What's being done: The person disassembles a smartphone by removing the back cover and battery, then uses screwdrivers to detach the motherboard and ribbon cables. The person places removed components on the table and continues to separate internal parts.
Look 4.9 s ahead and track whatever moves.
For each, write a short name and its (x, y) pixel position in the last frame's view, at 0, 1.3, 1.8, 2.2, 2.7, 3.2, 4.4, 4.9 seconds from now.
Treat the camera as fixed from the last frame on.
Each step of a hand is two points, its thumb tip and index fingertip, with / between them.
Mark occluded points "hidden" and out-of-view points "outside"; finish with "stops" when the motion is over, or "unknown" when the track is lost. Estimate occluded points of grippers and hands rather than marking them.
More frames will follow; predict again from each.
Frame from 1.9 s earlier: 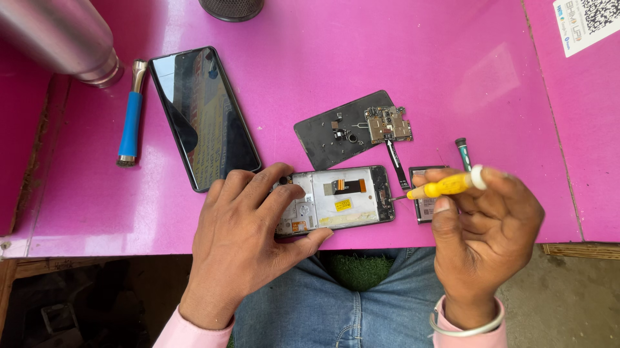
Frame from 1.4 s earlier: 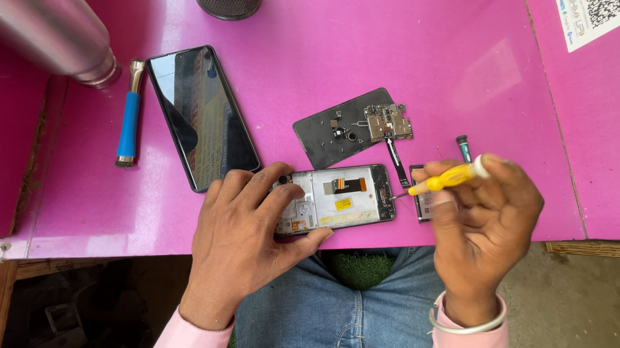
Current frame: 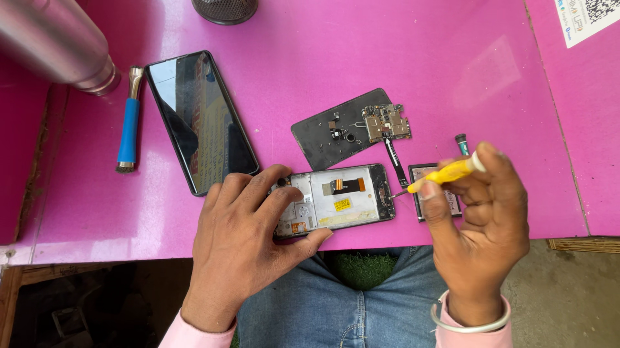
yellow screwdriver with white cap: (444, 175) (447, 176) (458, 177) (464, 173) (426, 189) (396, 131) (470, 167) (451, 166)
black ribbon cable: (394, 160) (394, 160) (394, 160) (394, 160) (382, 167) hidden (424, 134) (417, 114)
right hand: (429, 186)/(483, 149) (421, 189)/(489, 148) (438, 187)/(512, 155) (451, 187)/(504, 125) (396, 194)/(447, 139) (369, 140)/(408, 83) (448, 171)/(491, 144) (438, 173)/(498, 149)

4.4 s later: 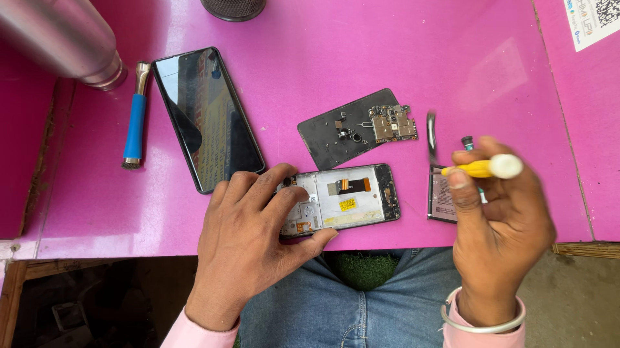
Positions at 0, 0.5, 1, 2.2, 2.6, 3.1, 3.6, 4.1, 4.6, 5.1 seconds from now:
yellow screwdriver with white cap: (477, 169) (457, 168) (451, 168) (436, 173) (444, 163) (429, 148) (441, 154) (444, 150) (471, 155) (424, 184)
black ribbon cable: (432, 135) (426, 117) stops
right hand: (454, 173)/(498, 147) (444, 175)/(506, 152) (436, 175)/(492, 144) (439, 154)/(443, 129) (436, 161)/(451, 127) (425, 156)/(459, 115) (432, 156)/(471, 118) (422, 160)/(479, 118) (444, 168)/(502, 115) (383, 196)/(427, 138)

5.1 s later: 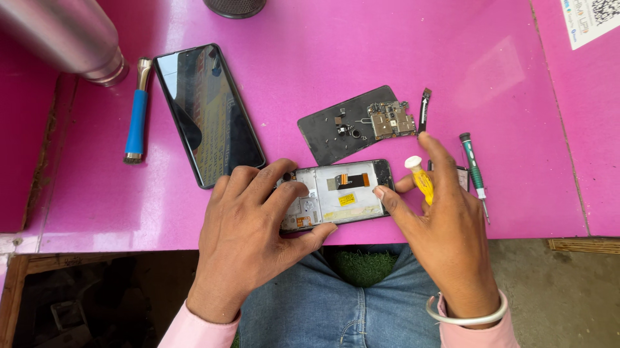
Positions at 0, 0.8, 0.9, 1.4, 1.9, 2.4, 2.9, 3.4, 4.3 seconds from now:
yellow screwdriver with white cap: (422, 181) (402, 190) (400, 190) (424, 174) (426, 173) (430, 160) (425, 118) (468, 196) (448, 205)
right hand: (382, 193)/(425, 135) (385, 191)/(393, 164) (385, 191)/(391, 167) (399, 186)/(391, 178) (403, 186)/(393, 186) (403, 165)/(404, 170) (403, 129)/(409, 104) (459, 197)/(539, 178) (424, 213)/(490, 189)

